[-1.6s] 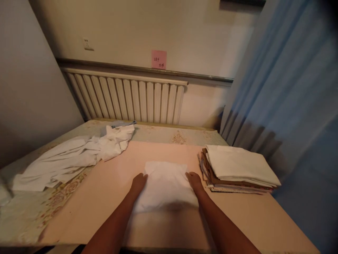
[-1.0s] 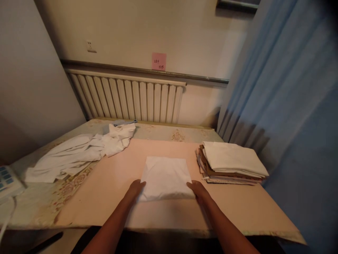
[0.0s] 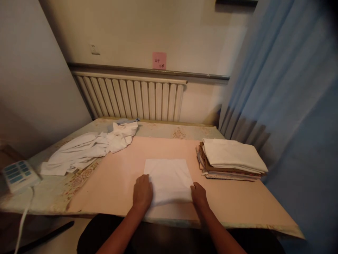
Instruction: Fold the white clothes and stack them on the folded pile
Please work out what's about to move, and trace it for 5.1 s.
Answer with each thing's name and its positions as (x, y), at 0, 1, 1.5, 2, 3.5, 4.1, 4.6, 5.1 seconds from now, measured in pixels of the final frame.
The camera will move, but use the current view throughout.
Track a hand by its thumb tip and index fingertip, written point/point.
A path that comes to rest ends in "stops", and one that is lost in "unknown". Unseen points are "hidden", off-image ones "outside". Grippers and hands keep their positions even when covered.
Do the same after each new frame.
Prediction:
right hand: (193, 186)/(191, 189) (194, 187)/(192, 187) (174, 186)/(170, 179) (177, 189)/(174, 180) (157, 192)/(155, 183) (166, 194)/(164, 185) (161, 195)/(159, 184) (174, 194)/(173, 183)

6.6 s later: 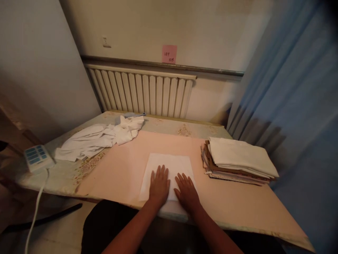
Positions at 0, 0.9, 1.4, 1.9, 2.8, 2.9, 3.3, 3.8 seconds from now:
folded white garment: (169, 177) (169, 177) (169, 177) (169, 180) (167, 175) (167, 173) (172, 137) (169, 160)
left hand: (167, 181)/(167, 170) (158, 171)/(158, 163) (157, 171)/(157, 163) (156, 171)/(157, 163) (153, 166)/(155, 161) (152, 164)/(153, 159) (149, 162)/(152, 161) (147, 158)/(154, 160)
right hand: (176, 189)/(175, 178) (179, 176)/(179, 166) (178, 161)/(176, 154) (172, 160)/(171, 157) (172, 157)/(171, 157) (174, 154)/(174, 155) (181, 130)/(183, 132) (171, 174)/(170, 173)

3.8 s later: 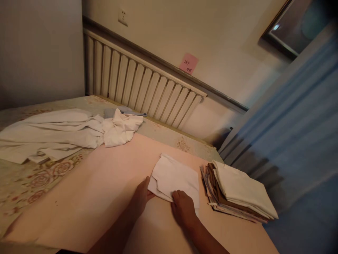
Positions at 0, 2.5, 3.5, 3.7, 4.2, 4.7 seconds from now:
folded white garment: (176, 182) (165, 186) (171, 187) stops
left hand: (149, 176)/(155, 177) (153, 182)/(150, 186) (150, 201)/(149, 194) (148, 200)/(148, 193) (146, 199)/(148, 193) (144, 201)/(145, 191)
right hand: (175, 202)/(173, 200) (179, 166)/(180, 167) (202, 210)/(202, 209) (203, 210)/(203, 207) (198, 212)/(196, 206) (200, 214)/(198, 211)

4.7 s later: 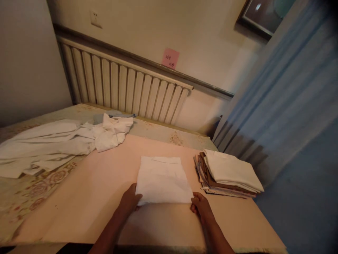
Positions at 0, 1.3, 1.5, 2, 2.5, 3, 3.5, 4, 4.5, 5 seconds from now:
folded white garment: (163, 181) (169, 201) (169, 201) (170, 200) (169, 201) (167, 201) (167, 201) (167, 201) (164, 202) (165, 202)
left hand: (139, 195)/(140, 187) (172, 202)/(172, 190) (172, 203)/(171, 190) (168, 201)/(167, 188) (155, 198)/(151, 186) (154, 199)/(150, 186) (154, 199)/(150, 186) (147, 176)/(146, 176) (152, 174)/(149, 173) (153, 172)/(150, 171)
right hand: (192, 198)/(190, 196) (199, 216)/(196, 214) (199, 216)/(196, 214) (199, 216)/(196, 215) (200, 217)/(196, 215) (208, 210)/(204, 206) (168, 207)/(167, 194) stops

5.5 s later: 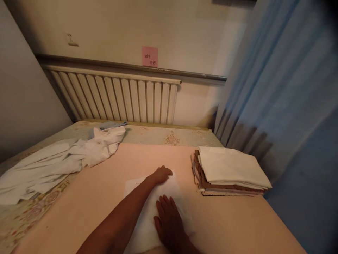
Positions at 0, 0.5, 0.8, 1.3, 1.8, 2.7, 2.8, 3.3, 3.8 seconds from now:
left hand: (167, 177)/(170, 177) (170, 176)/(170, 179) (169, 176)/(171, 178) (171, 176)/(171, 178) (168, 176)/(169, 177) (157, 204)/(157, 194) (156, 206)/(156, 194) (145, 218)/(147, 202) (153, 225)/(155, 208)
right hand: (155, 217)/(156, 203) (155, 217)/(156, 202) (156, 216)/(156, 202) (156, 216)/(157, 202) (157, 216)/(157, 202) (158, 216)/(157, 203) (160, 216)/(157, 203) (165, 217)/(164, 203) (168, 223)/(166, 211)

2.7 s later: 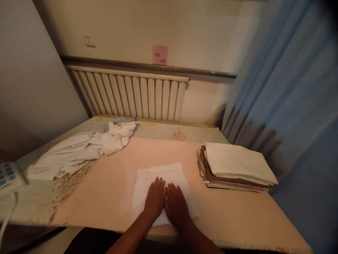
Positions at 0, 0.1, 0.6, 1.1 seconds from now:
left hand: (164, 190)/(165, 182) (164, 192)/(164, 182) (155, 200)/(156, 187) (161, 206)/(163, 193)
right hand: (166, 200)/(165, 188) (167, 199)/(165, 189) (172, 201)/(171, 189) (174, 206)/(173, 196)

